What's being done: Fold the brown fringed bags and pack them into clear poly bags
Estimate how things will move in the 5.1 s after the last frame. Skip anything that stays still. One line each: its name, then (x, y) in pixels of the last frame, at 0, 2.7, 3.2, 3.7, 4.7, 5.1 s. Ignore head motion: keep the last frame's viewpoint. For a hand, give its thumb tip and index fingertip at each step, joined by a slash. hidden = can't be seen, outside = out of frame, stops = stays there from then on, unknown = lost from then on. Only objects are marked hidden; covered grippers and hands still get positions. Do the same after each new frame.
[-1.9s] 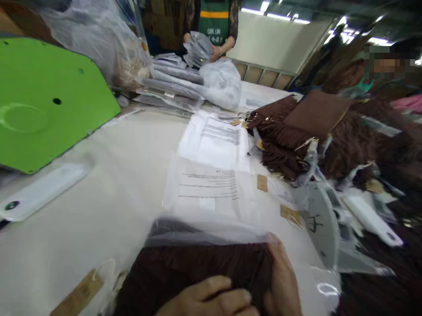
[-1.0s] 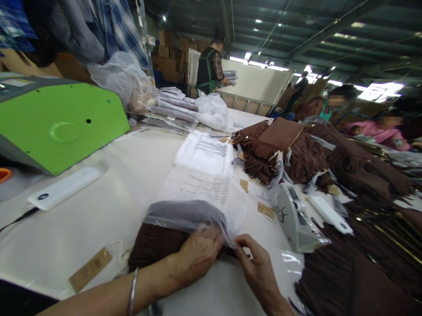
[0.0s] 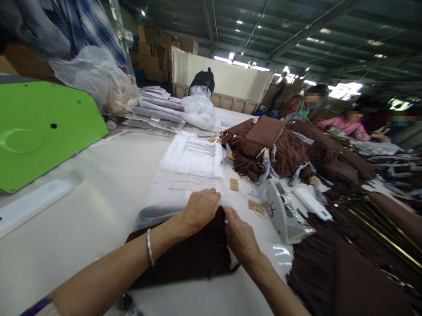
brown fringed bag with strap and tag: (181, 248) hidden (185, 236) (185, 230) (197, 222) (198, 223)
clear poly bag with printed text: (185, 195) hidden (189, 213) (193, 206) (201, 205) (201, 205)

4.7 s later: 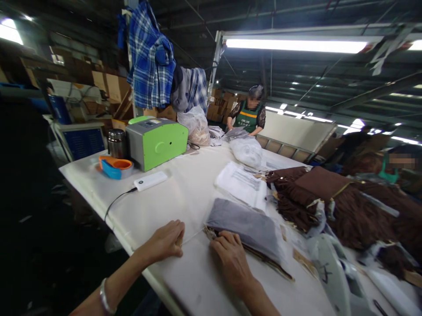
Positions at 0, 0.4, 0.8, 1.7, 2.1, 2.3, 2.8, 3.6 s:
left hand: (178, 251)/(179, 242) (209, 227)/(208, 227) (222, 245)/(232, 243) (217, 215)/(218, 215) (214, 215)/(214, 218) (214, 211)/(213, 216) (213, 210)/(213, 217) (217, 210)/(218, 214)
right hand: (214, 249)/(209, 250) (227, 243)/(222, 240) (240, 224)/(238, 231) (225, 241)/(221, 228) (210, 234)/(212, 218) (221, 226)/(216, 215) (231, 215)/(228, 213) (231, 222)/(229, 221)

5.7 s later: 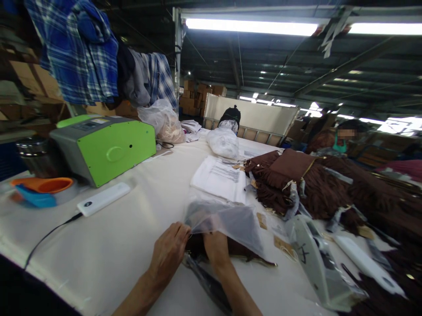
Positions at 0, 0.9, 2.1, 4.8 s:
brown fringed bag with strap and tag: (224, 233) (224, 229) (226, 230) (216, 227)
clear poly bag with printed text: (224, 221) (224, 223) (227, 222) (216, 217)
left hand: (187, 233)/(189, 236) (173, 240)/(178, 242) (241, 287)/(251, 289) (198, 237)/(198, 236)

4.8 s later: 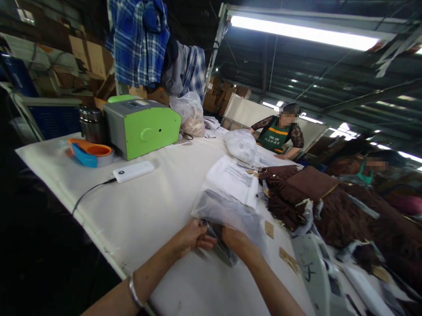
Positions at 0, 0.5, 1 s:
clear poly bag with printed text: (232, 212) (232, 210) (225, 223)
left hand: (213, 225)/(211, 224) (212, 221)/(210, 220) (206, 236)/(202, 253)
right hand: (226, 226)/(214, 224) (219, 232)/(213, 214) (214, 235)/(203, 226)

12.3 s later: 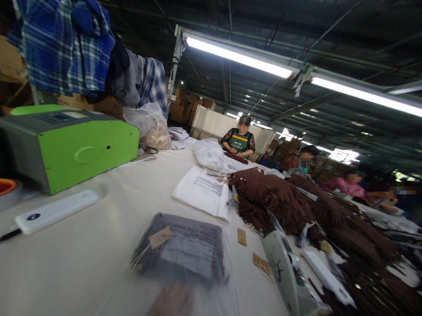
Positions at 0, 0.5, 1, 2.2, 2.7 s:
brown fringed bag with strap and tag: hidden (181, 250) (181, 259) (184, 256) (184, 256)
clear poly bag with printed text: hidden (178, 267) (168, 294) (177, 274) (186, 272)

